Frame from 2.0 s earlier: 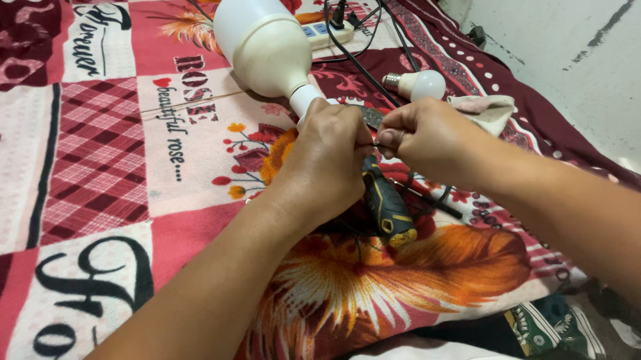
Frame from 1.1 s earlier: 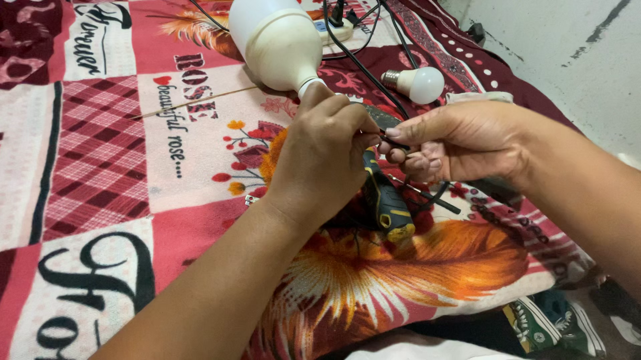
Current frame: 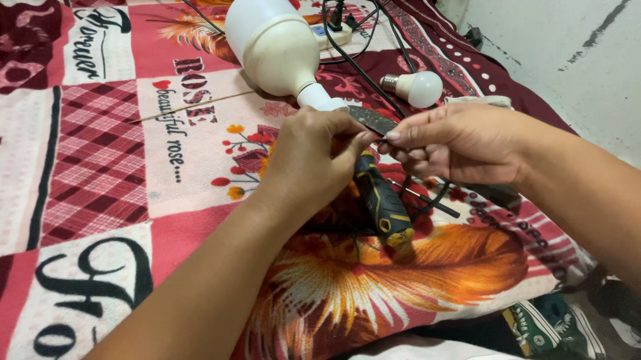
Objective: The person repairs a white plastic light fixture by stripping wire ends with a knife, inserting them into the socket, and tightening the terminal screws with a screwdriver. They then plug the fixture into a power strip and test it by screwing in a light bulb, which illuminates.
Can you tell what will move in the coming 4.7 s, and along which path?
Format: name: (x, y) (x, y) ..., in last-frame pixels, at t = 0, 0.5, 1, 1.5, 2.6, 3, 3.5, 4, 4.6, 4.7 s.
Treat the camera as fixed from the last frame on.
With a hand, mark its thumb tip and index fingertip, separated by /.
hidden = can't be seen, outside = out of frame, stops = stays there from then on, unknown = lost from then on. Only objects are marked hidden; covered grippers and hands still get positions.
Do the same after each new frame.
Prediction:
black electrical cord: (381, 139) (361, 139) (361, 145) (362, 147) (386, 125) (382, 133) (385, 138) (386, 140) (386, 148) (389, 145)
knife with dark blade: (471, 185) (438, 132) (437, 151) (434, 152) (460, 194) stops
left hand: (365, 140)/(360, 139) (357, 138)/(345, 140) (356, 145)/(355, 138) (356, 148)/(358, 140) (368, 134)/(366, 125) (373, 139)/(370, 134) (378, 139)/(374, 137) (372, 143)/(368, 144) (378, 148)/(374, 143) (377, 147)/(375, 141)
right hand: (394, 132)/(392, 142) (452, 152)/(463, 152) (454, 163)/(453, 149) (455, 164)/(465, 163) (409, 115)/(401, 121) (401, 127)/(389, 135) (398, 155)/(400, 139) (402, 130)/(395, 153) (404, 159)/(403, 147) (396, 153)/(407, 144)

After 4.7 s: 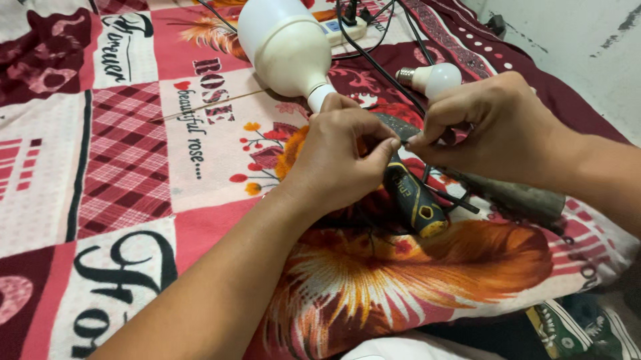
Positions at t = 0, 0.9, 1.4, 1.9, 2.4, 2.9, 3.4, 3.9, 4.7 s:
black electrical cord: (404, 143) (397, 142) (401, 148) (399, 148) (406, 152) (404, 146) (401, 154) (405, 158) (397, 146)
left hand: (392, 145)/(390, 139) (386, 145)/(384, 138) (388, 148)/(385, 144) (387, 148)/(386, 140) (384, 151)/(388, 148) (382, 153)/(384, 145) (377, 158)/(386, 152) (383, 164)/(384, 156) (386, 147)/(385, 145)
right hand: (411, 151)/(422, 141) (415, 153)/(409, 145) (414, 159)/(416, 161) (417, 158)/(417, 150) (418, 144)/(429, 168) (418, 137)/(403, 165) (413, 169)/(419, 163) (415, 170)/(417, 166) (411, 137)/(398, 158)

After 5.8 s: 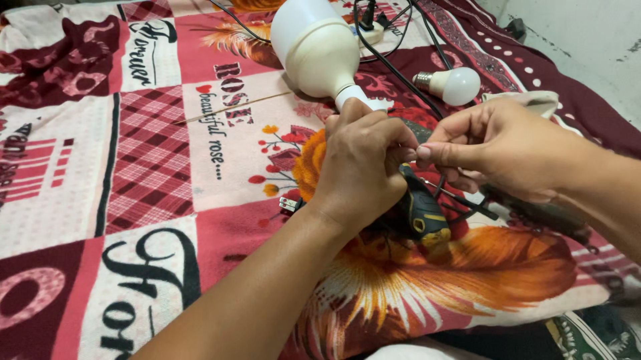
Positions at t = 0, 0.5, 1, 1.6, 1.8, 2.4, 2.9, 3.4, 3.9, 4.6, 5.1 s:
black electrical cord: (417, 154) (421, 155) (412, 153) (419, 158) (419, 159) (416, 157) (419, 160) (420, 165) (429, 157) (420, 161) (422, 160)
left hand: (405, 156)/(408, 154) (409, 159)/(411, 152) (392, 155)/(398, 152) (397, 161)/(404, 156) (399, 161)/(404, 156) (390, 160)/(401, 156) (396, 158)/(405, 156) (394, 168)/(401, 165) (394, 156)/(408, 153) (393, 167)/(404, 160) (394, 163)/(404, 158)
right hand: (423, 153)/(429, 171) (426, 172)/(433, 159) (429, 170)/(429, 157) (425, 161)/(415, 174) (427, 168)/(422, 173) (428, 163)/(431, 178) (432, 164)/(436, 186) (448, 185)/(431, 169) (439, 141)/(427, 172) (437, 178)/(424, 169) (438, 171)/(428, 178)

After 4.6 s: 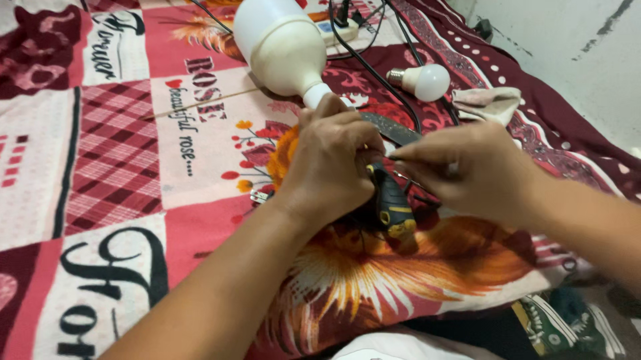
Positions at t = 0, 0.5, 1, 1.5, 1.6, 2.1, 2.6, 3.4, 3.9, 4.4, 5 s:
black electrical cord: (391, 157) (393, 156) (393, 161) (384, 155) (390, 161) (390, 162) (405, 162) (398, 167) (393, 160) (389, 166) (393, 157)
left hand: (365, 163)/(375, 156) (366, 159)/(375, 154) (365, 160)/(374, 158) (369, 152)/(376, 150) (367, 156)/(375, 154) (363, 169)/(373, 166) (366, 152)/(375, 156) (372, 157)/(375, 158) (366, 156)/(375, 156) (365, 154)/(373, 156) (365, 149)/(373, 152)
right hand: (407, 174)/(395, 165) (408, 167)/(399, 174) (419, 172)/(397, 159) (389, 153)/(394, 184) (397, 166)/(401, 191) (423, 185)/(398, 168) (425, 151)/(411, 184) (410, 182)/(421, 173) (405, 177)/(406, 181) (404, 176)/(398, 170) (412, 171)/(400, 180)

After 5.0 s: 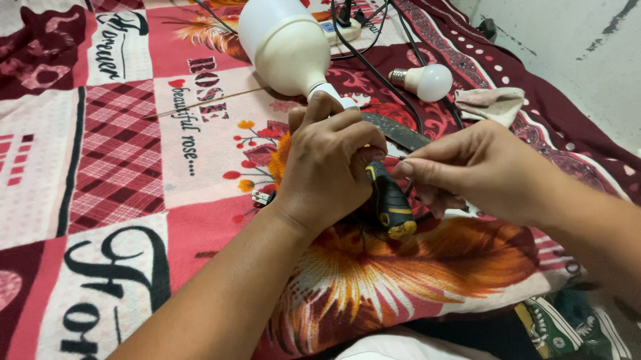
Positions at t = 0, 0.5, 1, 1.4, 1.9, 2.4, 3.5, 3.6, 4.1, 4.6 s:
large white bulb with socket: (288, 51) (288, 51) (288, 51) (288, 51) (288, 51) (288, 51) (303, 25) (313, 22) (361, 39) (334, 45)
black electrical cord: (395, 158) (403, 166) (389, 170) (401, 164) (396, 180) (338, 218) (326, 201) (329, 199) (347, 210) (334, 213)
knife with dark blade: (404, 136) (404, 136) (404, 136) (404, 136) (413, 154) hidden (503, 218) stops
left hand: (366, 150)/(375, 153) (365, 160)/(373, 161) (366, 155)/(371, 158) (364, 157)/(371, 157) (347, 130)/(347, 131) (319, 129)/(310, 138) (298, 54)/(293, 54) (315, 48)/(308, 49) (332, 46)/(324, 48) (306, 54)/(296, 55)
right hand: (414, 171)/(401, 181) (433, 186)/(412, 164) (409, 175)/(401, 191) (421, 185)/(424, 191) (421, 182)/(415, 149) (451, 150)/(457, 145) (351, 29)/(338, 33) (360, 28)/(346, 35) (368, 3)/outside (309, 6)/(325, 3)

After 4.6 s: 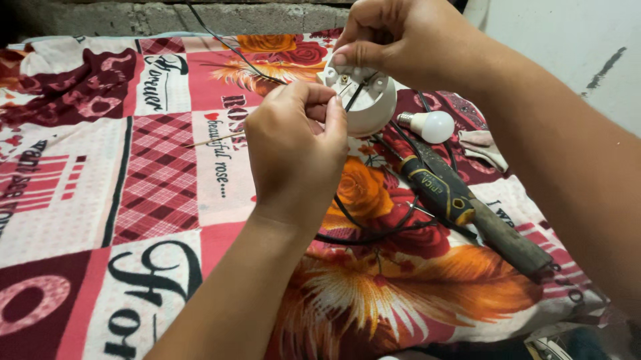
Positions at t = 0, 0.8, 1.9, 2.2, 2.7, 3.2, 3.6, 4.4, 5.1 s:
large white bulb with socket: (363, 92) (335, 96) (388, 97) (390, 94) (397, 87) (394, 86) stops
black electrical cord: (356, 223) (348, 232) (441, 227) (443, 230) (497, 231) (500, 227) (475, 210) (463, 207) (455, 206)
left hand: (339, 97)/(330, 97) (311, 122)/(304, 125) (371, 128)/(369, 134) (423, 84)/(426, 112) (410, 62)/(421, 82) (401, 62)/(414, 81) (399, 60)/(414, 77) (399, 58)/(414, 80) (404, 56)/(417, 78)
right hand: (340, 61)/(352, 59) (340, 134)/(329, 74) (418, 148)/(419, 147) (423, 154)/(422, 151) (441, 122)/(451, 110) (443, 119)/(450, 108) (437, 113)/(442, 103) (431, 108)/(434, 101) (430, 101)/(431, 93)

